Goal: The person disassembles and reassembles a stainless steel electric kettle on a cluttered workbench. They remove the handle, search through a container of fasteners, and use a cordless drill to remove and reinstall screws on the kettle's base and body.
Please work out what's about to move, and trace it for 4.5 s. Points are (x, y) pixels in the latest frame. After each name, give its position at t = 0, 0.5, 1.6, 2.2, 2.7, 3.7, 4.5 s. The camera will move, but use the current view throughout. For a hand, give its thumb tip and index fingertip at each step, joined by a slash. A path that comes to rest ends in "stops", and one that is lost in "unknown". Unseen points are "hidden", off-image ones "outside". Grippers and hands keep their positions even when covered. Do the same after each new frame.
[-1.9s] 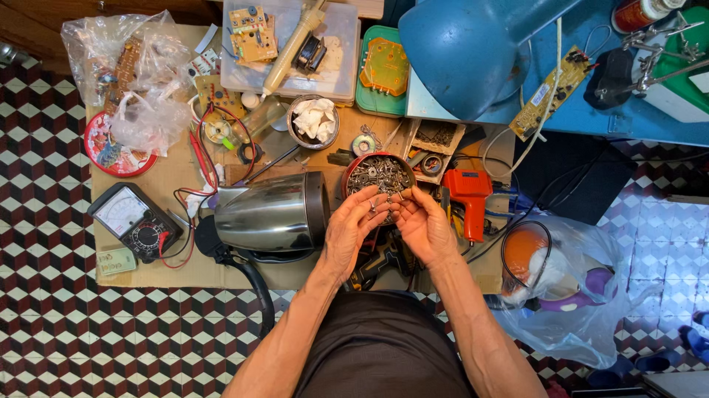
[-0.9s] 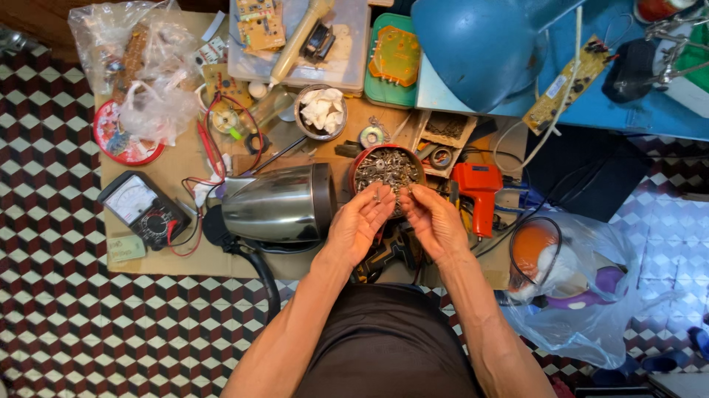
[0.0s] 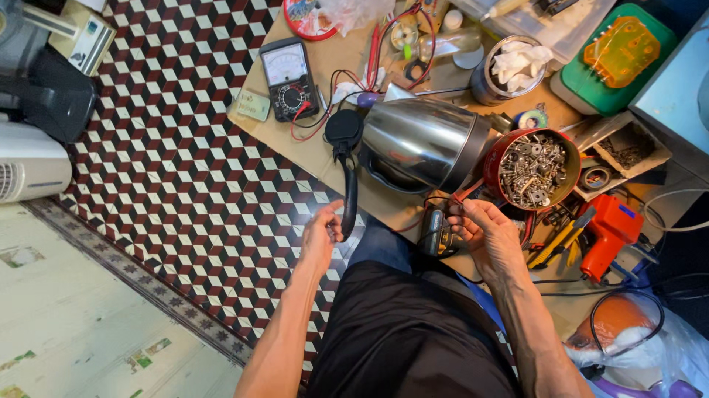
black curved kettle handle with lid: (350, 180) (350, 180) (318, 151) (394, 63) (649, 62) (632, 37) (531, 76)
small metal screw: (455, 203) (405, 213) (362, 215) (427, 200) (624, 202) (621, 176) hidden
left hand: (331, 214)/(341, 204) (324, 181)/(328, 184) (330, 185)/(324, 187) (408, 92)/(421, 125) (671, 113)/(636, 140) (621, 87)/(603, 96) (527, 96)/(478, 115)
right hand: (472, 204)/(466, 205) (414, 210)/(414, 209) (372, 214)/(369, 213) (435, 217)/(437, 204) (629, 215)/(637, 207) (638, 182)/(626, 181) (551, 203)/(544, 196)

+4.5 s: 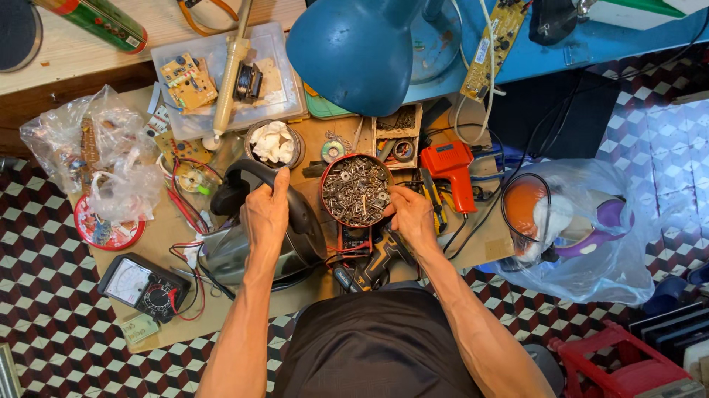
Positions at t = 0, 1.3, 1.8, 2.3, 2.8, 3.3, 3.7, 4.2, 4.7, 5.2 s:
left hand: (285, 171)/(278, 203) (363, 227)/(347, 195) (355, 223)/(343, 195) (363, 202)/(368, 175) (346, 206)/(350, 196) (321, 190)/(334, 189) (313, 187)/(327, 179) (330, 196)/(328, 182) (347, 191)/(341, 176) (346, 195)/(347, 170)
right hand: (392, 195)/(388, 187) (380, 200)/(375, 184) (360, 209)/(355, 190) (376, 196)/(382, 178) (380, 193)/(380, 172) (383, 193)/(380, 183) (370, 189)/(368, 181) (369, 184)/(367, 172) (371, 200)/(366, 198) (369, 202)/(360, 196)

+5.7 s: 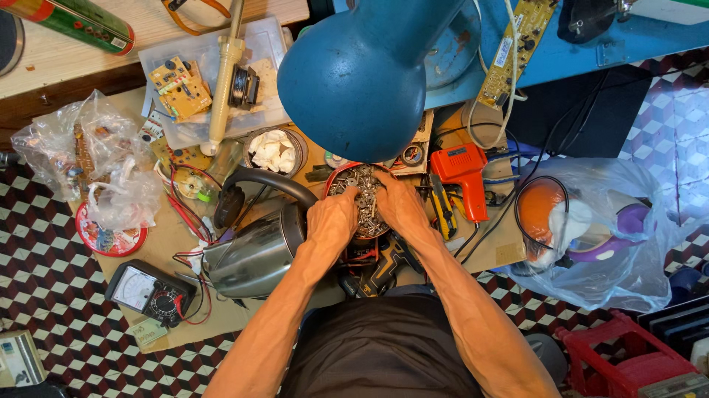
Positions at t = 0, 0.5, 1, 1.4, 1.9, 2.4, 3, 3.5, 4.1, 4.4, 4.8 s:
left hand: (349, 204)/(353, 191) (358, 190)/(365, 166) (355, 211)/(365, 194) (355, 212)/(365, 194) (357, 203)/(348, 174) (359, 204)/(347, 169) (346, 210)/(343, 192) (346, 204)/(331, 180) (368, 220)/(360, 206) (362, 224)/(362, 198) (347, 218)/(328, 193)
right hand: (384, 189)/(377, 173) (384, 210)/(373, 198) (390, 188)/(384, 171) (383, 186)/(377, 169) (383, 208)/(377, 187) (388, 199)/(389, 178) (381, 194)/(368, 182) (379, 176)/(372, 167) (359, 179)/(349, 170) (383, 180)/(375, 169) (369, 187)/(365, 175)

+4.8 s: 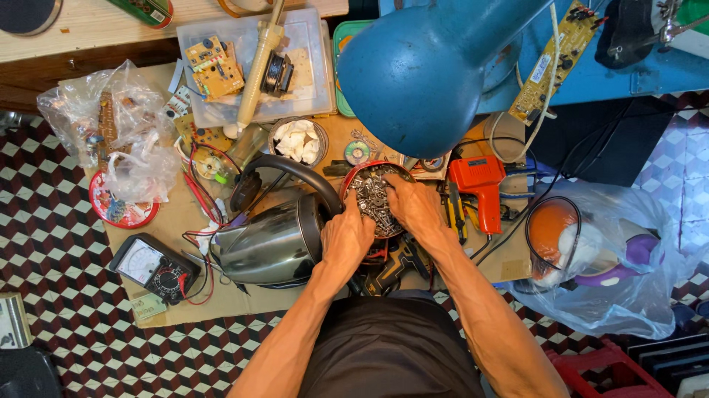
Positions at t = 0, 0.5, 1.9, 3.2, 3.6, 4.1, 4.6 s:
left hand: (365, 217)/(348, 189) (375, 225)/(356, 194) (377, 233)/(365, 212) (373, 232)/(361, 214) (375, 237)/(361, 214) (375, 238)/(361, 213) (380, 240)/(365, 207)
right hand: (389, 188)/(387, 176) (394, 184)/(395, 173) (368, 191)/(368, 176) (400, 186)/(403, 177) (372, 198)/(373, 182) (398, 187)/(401, 182) (398, 189)/(397, 180)

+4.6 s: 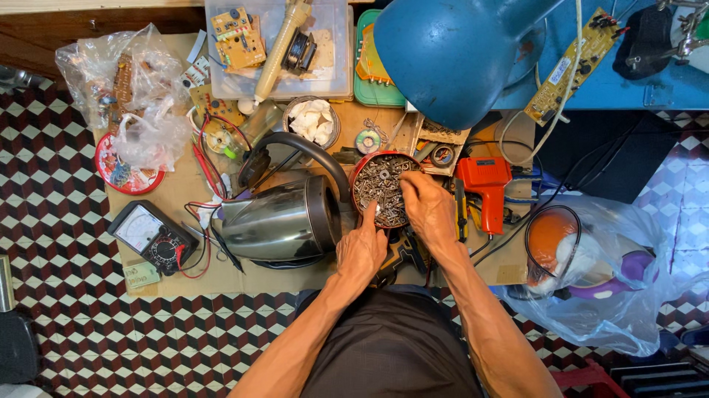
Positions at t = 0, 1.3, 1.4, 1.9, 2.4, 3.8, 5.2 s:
left hand: (379, 233)/(368, 199) (382, 234)/(370, 203) (379, 232)/(364, 200) (377, 234)/(357, 199) (377, 234)/(358, 199) (378, 233)/(365, 201) (344, 221)/(359, 199)
right hand: (405, 182)/(404, 173) (393, 181)/(398, 181) (401, 173)/(404, 176) (392, 180)/(392, 173) (386, 188)/(388, 169) (387, 175)/(390, 171) (418, 206)/(413, 197)

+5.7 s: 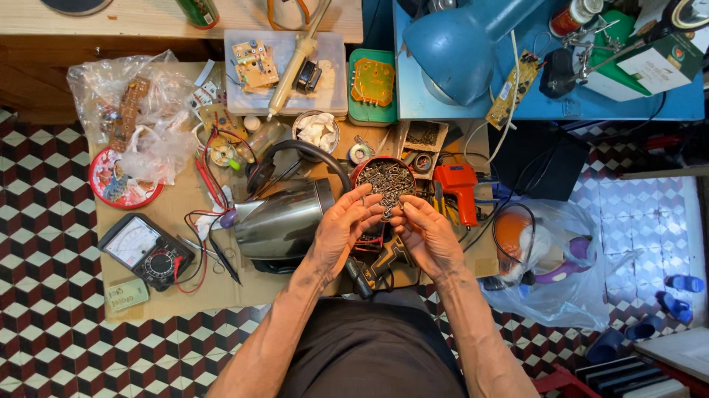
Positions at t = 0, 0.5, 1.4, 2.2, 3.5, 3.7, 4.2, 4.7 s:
small metal screw: (397, 203) (377, 222) (371, 231) (370, 226) (402, 194) (403, 193) hidden hidden
small metal screw: hidden hidden hidden (394, 186) (408, 185) (407, 182) (401, 184) (391, 209)
round silver washer: (369, 210) (369, 210) (369, 210) (369, 210) hidden hidden (384, 194) (375, 206)
left hand: (363, 204)/(369, 187) (375, 233)/(369, 219) (371, 236)/(368, 230) (370, 229)/(368, 223) (392, 195)/(398, 194) (396, 199)/(397, 193) (386, 198)/(397, 194) (383, 216)/(392, 216)
right hand: (411, 207)/(403, 198) (419, 197)/(411, 189) (390, 196)/(388, 192) (403, 182)/(397, 178) (418, 182)/(411, 181) (415, 181)/(406, 178) (410, 187)/(400, 178) (400, 215)/(391, 208)

